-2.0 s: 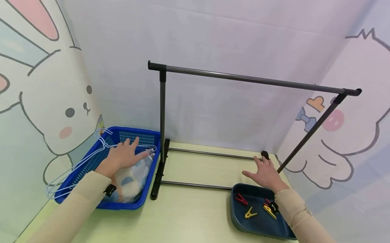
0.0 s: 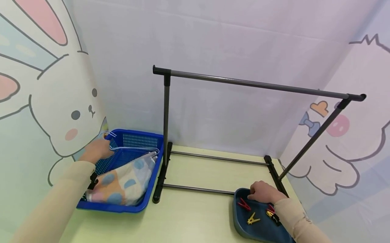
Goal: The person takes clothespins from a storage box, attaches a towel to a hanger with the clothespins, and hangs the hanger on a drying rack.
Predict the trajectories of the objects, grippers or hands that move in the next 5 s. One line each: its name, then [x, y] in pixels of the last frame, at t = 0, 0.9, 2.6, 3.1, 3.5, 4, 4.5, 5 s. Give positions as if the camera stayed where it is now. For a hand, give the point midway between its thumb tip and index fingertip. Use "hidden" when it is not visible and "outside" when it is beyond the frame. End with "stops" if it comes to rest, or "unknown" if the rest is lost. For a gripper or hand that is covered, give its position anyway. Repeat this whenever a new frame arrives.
light blue wire hanger: [108, 148] hidden [110, 146] [110, 144] [110, 143] [111, 141] [109, 138] [105, 134]
right hand: [252, 201] [249, 204] [242, 207] stops

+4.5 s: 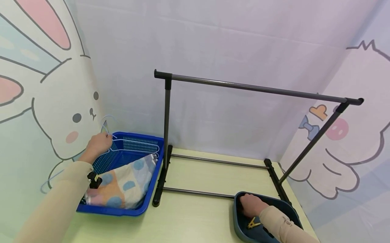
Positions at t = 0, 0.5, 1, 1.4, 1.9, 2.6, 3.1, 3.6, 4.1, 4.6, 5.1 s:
light blue wire hanger: [110, 140] [107, 137] [104, 134] [101, 131] [101, 129] [108, 123] [109, 115] [109, 108] [114, 102] [125, 99] [137, 95]
pastel polka-dot towel: [124, 184] [122, 182] [121, 181] [120, 180] [120, 179] [122, 177] [122, 172] [124, 168] [129, 160] [137, 158] [146, 156]
red clothespin: hidden [242, 204] [244, 202] [246, 201] [248, 199] [248, 195] [244, 189] [236, 183] [230, 177] [224, 172] [222, 166]
left hand: [106, 140] [102, 135] [99, 133] [92, 130] [94, 126] [103, 120] [105, 110] [104, 103] [109, 97] [122, 93] [134, 89]
right hand: [244, 214] [245, 211] [246, 210] [247, 209] [248, 209] [247, 203] [241, 195] [232, 187] [226, 180] [222, 174] [220, 166]

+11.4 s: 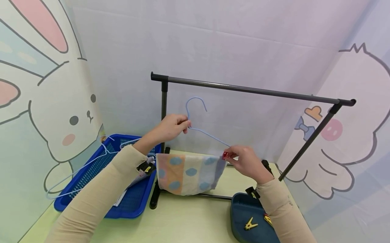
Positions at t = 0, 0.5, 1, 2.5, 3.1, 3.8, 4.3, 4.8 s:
right hand: [225, 160] [224, 159] [226, 152] [242, 177] [245, 194] [246, 208] [246, 212] [246, 216]

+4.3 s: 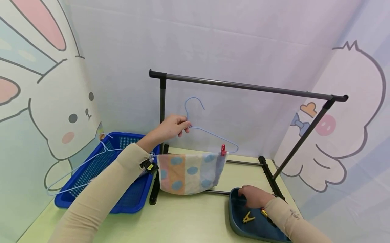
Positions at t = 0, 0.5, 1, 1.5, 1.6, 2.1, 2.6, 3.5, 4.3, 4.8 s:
yellow clothespin: [248, 218] [248, 218] [248, 218] [248, 218] [248, 218] [247, 219] [244, 217] [244, 213] [243, 205] [242, 200]
right hand: [244, 206] [243, 209] [245, 216] [245, 220] [247, 220] [251, 222] [250, 220] [249, 216] [246, 209] [243, 202]

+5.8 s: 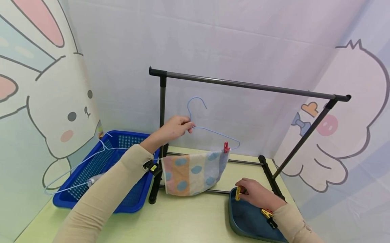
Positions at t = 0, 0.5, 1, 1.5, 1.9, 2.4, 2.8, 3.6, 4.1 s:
yellow clothespin: [238, 193] [232, 191] [226, 187] [220, 184] [218, 181] [213, 178] [208, 177] [203, 174] [198, 171]
right hand: [238, 195] [232, 195] [227, 192] [220, 189] [218, 186] [214, 184] [209, 181] [203, 180] [198, 176]

